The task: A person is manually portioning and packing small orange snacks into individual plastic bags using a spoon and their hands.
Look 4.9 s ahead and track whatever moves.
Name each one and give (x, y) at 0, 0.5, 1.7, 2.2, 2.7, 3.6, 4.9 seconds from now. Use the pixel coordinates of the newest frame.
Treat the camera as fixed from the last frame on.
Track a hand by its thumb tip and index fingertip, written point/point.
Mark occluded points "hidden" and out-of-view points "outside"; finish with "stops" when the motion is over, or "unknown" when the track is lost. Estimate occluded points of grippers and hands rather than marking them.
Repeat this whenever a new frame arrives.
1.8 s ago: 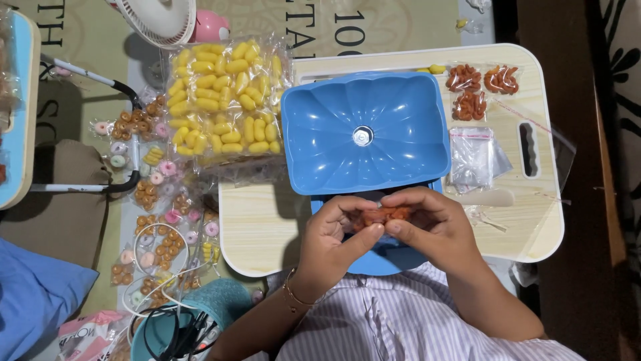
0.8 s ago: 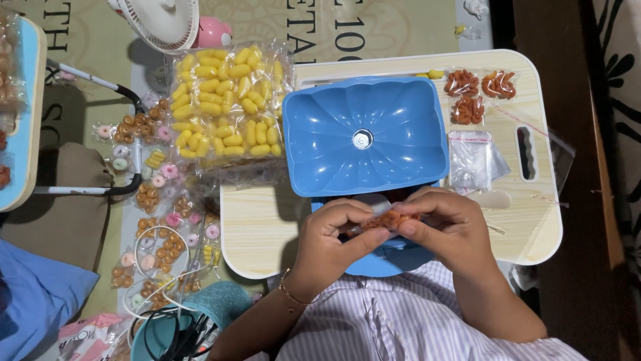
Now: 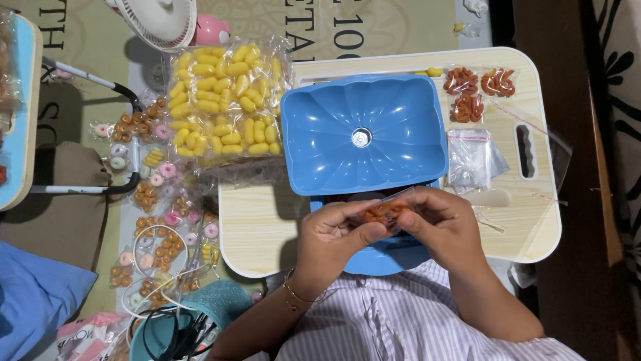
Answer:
small filled packet of orange snacks: (387, 213) (532, 192) (481, 109) stops
small clear self-seal plastic bag: hidden hidden hidden hidden hidden (476, 162) (565, 145)
left hand: (384, 228)/(377, 202) (306, 239)/(304, 214) unknown
right hand: (399, 217)/(394, 208) (581, 193)/(564, 180) (551, 99)/(552, 93) (553, 97)/(551, 93) (522, 131)/(521, 118) (472, 199)/(471, 182) (582, 169)/(590, 163)

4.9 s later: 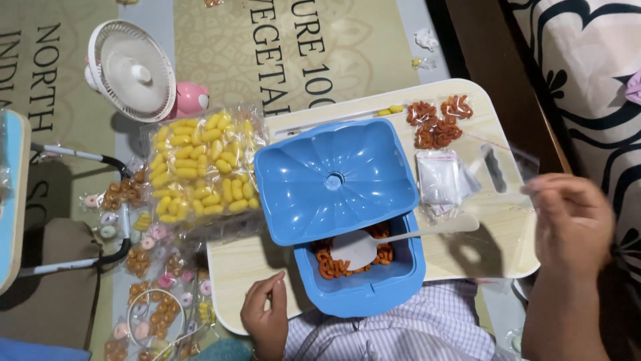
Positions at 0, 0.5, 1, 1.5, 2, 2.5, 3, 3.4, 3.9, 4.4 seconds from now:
small clear self-seal plastic bag: (525, 175) (360, 282) (357, 269) (350, 272) (358, 275) (354, 292) (359, 293) (360, 287) (356, 282) (254, 302)
left hand: (282, 284)/(282, 275) (363, 337)/(349, 278) (324, 283)/(321, 274) (346, 294)/(348, 287) (358, 293)/(348, 282) (339, 298)/(344, 283) (350, 315)/(347, 284) (345, 313)/(345, 289) (340, 314)/(337, 293) (228, 300)/(233, 301)
right hand: (545, 198)/(551, 191) (371, 349)/(376, 339) (389, 285)/(398, 248) (372, 288)/(379, 246) (378, 292)/(368, 268) (388, 294)/(378, 293) (367, 312)/(367, 303) (370, 315)/(363, 289) (373, 300)/(361, 273) (521, 312)/(524, 301)

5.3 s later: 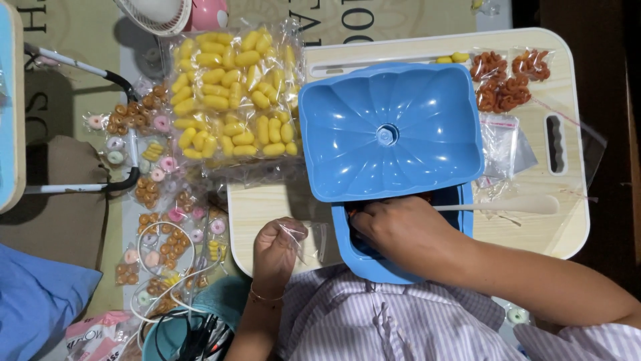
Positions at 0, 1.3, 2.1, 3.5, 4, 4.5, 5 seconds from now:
small clear self-seal plastic bag: (303, 241) (302, 226) (293, 220) (305, 229) (209, 250) (217, 256) (217, 224)
light wood lap table: (407, 152) (407, 152) (402, 163) (410, 166) (405, 159) (395, 164) (399, 162)
left hand: (284, 228)/(294, 231) (284, 223)/(289, 220) (280, 217)/(286, 217) (291, 225)/(296, 222) (196, 248)/(202, 248) (228, 259)/(226, 241) (215, 240)/(219, 226)
right hand: (367, 228)/(362, 223) outside (559, 211)/(583, 200) (569, 213)/(598, 205) (584, 212)/(567, 207) (564, 210)/(555, 207) (531, 202)/(527, 200)

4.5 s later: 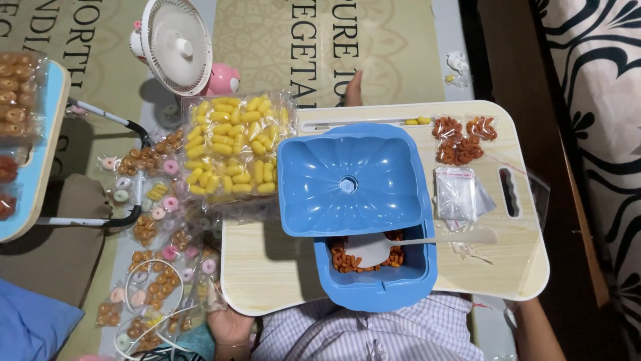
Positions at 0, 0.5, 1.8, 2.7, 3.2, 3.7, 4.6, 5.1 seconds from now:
small clear self-seal plastic bag: (212, 296) (214, 264) (387, 259) (346, 253) (356, 263) stops
white plastic spoon: (419, 242) (419, 242) (419, 242) (419, 242) (438, 260) (445, 252) stops
left hand: (223, 298)/(222, 280) (210, 279)/(215, 265) (361, 258)/(360, 250) (306, 262)/(310, 252) (320, 268)/(326, 258) stops
right hand: (541, 250)/(534, 247) (510, 242)/(507, 240) (548, 284)/(549, 268) (565, 283)/(585, 260) (482, 276)/(463, 265) (523, 344)/(532, 318) outside unknown

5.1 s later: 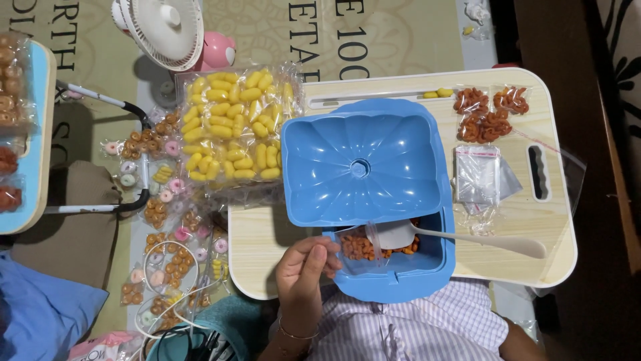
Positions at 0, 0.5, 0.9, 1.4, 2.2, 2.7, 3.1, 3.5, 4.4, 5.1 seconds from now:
small clear self-seal plastic bag: (358, 248) (354, 247) (342, 241) (350, 261) (357, 254) (336, 218) (341, 230) (363, 232) (381, 237) (393, 240)
white plastic spoon: (453, 236) (453, 236) (453, 236) (452, 277) (438, 245) (448, 235) (473, 247) (521, 254) (522, 237) (514, 239)
left hand: (320, 251)/(327, 240) (316, 249)/(323, 238) (304, 249)/(312, 237) (316, 263)/(323, 244) (319, 260)/(327, 245) (312, 252)/(312, 228) (322, 254)/(314, 241) (340, 254)/(334, 228) (367, 257)/(357, 216) (385, 258)/(363, 205)

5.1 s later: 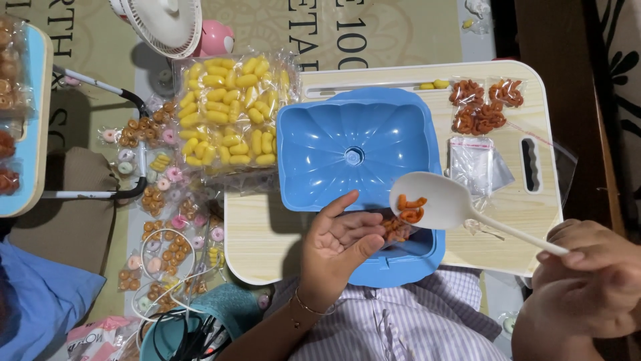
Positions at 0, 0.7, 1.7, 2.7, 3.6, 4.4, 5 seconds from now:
small clear self-seal plastic bag: (386, 229) (375, 229) (382, 228) (357, 222) (352, 216) (353, 219) (358, 223)
white plastic spoon: (506, 229) (496, 213) (488, 240) (552, 250) (442, 240) (438, 244) (435, 240)
left hand: (377, 246)/(357, 194) (363, 229)/(353, 189) (367, 224)/(365, 187) (333, 235)/(342, 217) (323, 225)/(335, 209) (325, 226)/(336, 209) (331, 231)/(341, 221)
right hand: (630, 278)/(575, 261) (580, 217)/(553, 225) (580, 328)/(539, 285) outside/(614, 293) (486, 332)/(484, 329) unknown

